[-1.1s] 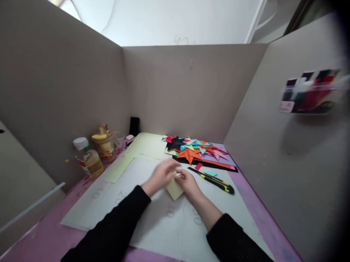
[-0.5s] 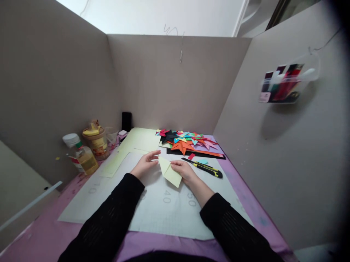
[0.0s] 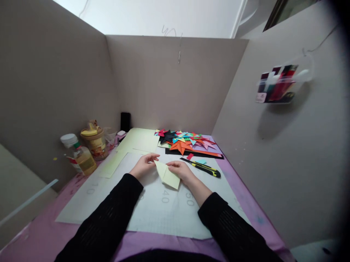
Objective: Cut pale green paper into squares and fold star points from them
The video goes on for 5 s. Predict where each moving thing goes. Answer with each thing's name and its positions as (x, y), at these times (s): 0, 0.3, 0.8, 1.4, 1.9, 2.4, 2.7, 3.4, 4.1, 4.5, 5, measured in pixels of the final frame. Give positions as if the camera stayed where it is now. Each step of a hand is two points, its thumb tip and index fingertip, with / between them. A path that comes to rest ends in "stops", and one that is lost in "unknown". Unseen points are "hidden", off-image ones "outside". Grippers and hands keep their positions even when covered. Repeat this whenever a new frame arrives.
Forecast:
folded pale green paper: (167, 175) (166, 156) (167, 153) (150, 166) (152, 169) (153, 172) (154, 170) stops
left hand: (159, 163)/(160, 157) (155, 158)/(153, 158) (162, 165)/(159, 162) (148, 175)/(146, 165) (150, 191)/(152, 178) (150, 201)/(154, 191) (153, 197)/(157, 185) (157, 196)/(160, 188) (158, 178)/(154, 188) (157, 180)/(154, 186) (157, 182)/(156, 177)
right hand: (168, 168)/(167, 165) (184, 152)/(173, 156) (171, 161)/(174, 154) (156, 177)/(151, 173) (154, 181)/(150, 179) (162, 179)/(160, 180) (163, 177)/(162, 178) (165, 169)/(166, 170) (161, 165)/(161, 168) stops

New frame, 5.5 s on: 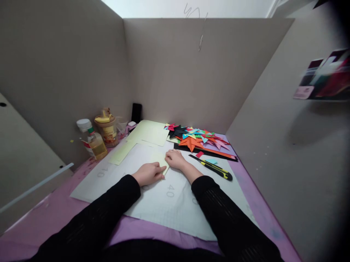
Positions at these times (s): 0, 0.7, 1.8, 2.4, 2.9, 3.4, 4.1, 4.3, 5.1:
left hand: (165, 177)/(167, 169) (165, 179)/(166, 170) (164, 171)/(164, 172) (165, 172)/(165, 172) (165, 172)/(165, 172) (164, 171)/(165, 171) stops
right hand: (167, 158)/(167, 160) (167, 158)/(167, 160) (169, 162)/(166, 161) (167, 181)/(159, 181) (167, 184)/(158, 183) (171, 173)/(163, 170) (175, 167)/(170, 160) (178, 162)/(175, 155) (168, 181)/(161, 181)

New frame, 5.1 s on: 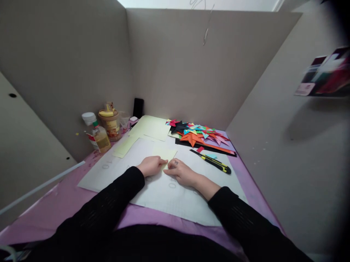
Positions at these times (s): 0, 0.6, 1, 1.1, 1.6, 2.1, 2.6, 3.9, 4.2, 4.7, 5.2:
left hand: (165, 164)/(168, 163) (165, 163)/(167, 164) (166, 163)/(167, 164) (166, 163)/(167, 163) (165, 164)/(167, 164) (156, 156)/(159, 152) (157, 157)/(157, 144) (157, 158)/(153, 160) (161, 157)/(157, 158) stops
right hand: (170, 174)/(163, 174) (173, 171)/(164, 170) (180, 157)/(174, 154) (182, 155)/(176, 152) (172, 172)/(163, 172) (173, 170)/(164, 167) (173, 170)/(165, 168) (170, 173)/(166, 174) (171, 173)/(167, 175) (172, 171)/(164, 167) (171, 171)/(165, 171)

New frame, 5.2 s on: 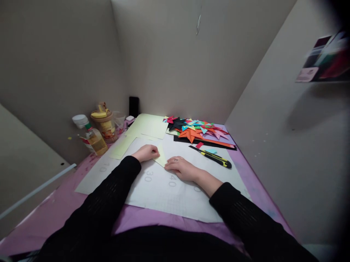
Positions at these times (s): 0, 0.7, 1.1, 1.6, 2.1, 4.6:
right hand: (170, 170)/(164, 170) (171, 172)/(166, 174) (173, 173)/(166, 175) (171, 177)/(167, 178) unknown

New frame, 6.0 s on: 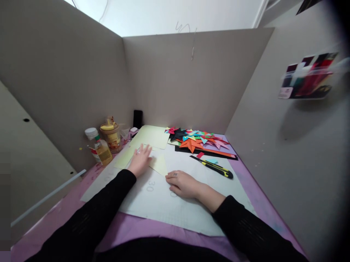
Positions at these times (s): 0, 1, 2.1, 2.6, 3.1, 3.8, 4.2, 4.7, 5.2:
folded pale green paper: (159, 164) (161, 168) (162, 150) (168, 153) (168, 153) (157, 147) (158, 153) (154, 161) (161, 148)
left hand: (151, 158)/(153, 148) (156, 176)/(159, 164) (146, 145)/(147, 144) (172, 161)/(171, 160) (172, 161)/(173, 160) (164, 154)/(163, 155) (166, 161)/(162, 156) (163, 162)/(161, 160) (166, 157)/(166, 154)
right hand: (171, 188)/(166, 186) (163, 170)/(167, 161) (167, 164)/(170, 169) (172, 159)/(175, 161) (173, 159)/(176, 164) (168, 162)/(169, 159) (170, 163)/(172, 160) (168, 166)/(169, 162) (170, 162)/(171, 160)

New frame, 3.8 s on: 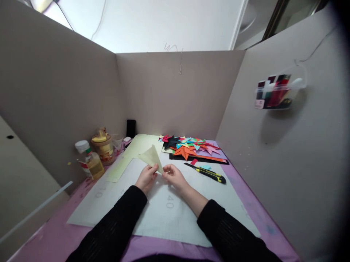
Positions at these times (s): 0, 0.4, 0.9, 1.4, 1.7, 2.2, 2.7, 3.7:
folded pale green paper: (151, 158) (153, 164) (149, 172) (156, 158) (158, 159) (155, 159) (156, 160) (174, 160)
left hand: (159, 164)/(158, 165) (161, 172)/(157, 166) (159, 173)/(156, 171) (161, 167)/(161, 164) (165, 170)/(163, 166) (165, 170)/(164, 167) (165, 169)/(164, 168) (169, 175)/(165, 173)
right hand: (163, 173)/(164, 169) (165, 173)/(167, 170) (163, 177)/(164, 172) (165, 172)/(166, 170) (167, 170)/(166, 172) (165, 172)/(165, 170) (165, 171)/(168, 168) (170, 166)/(173, 169)

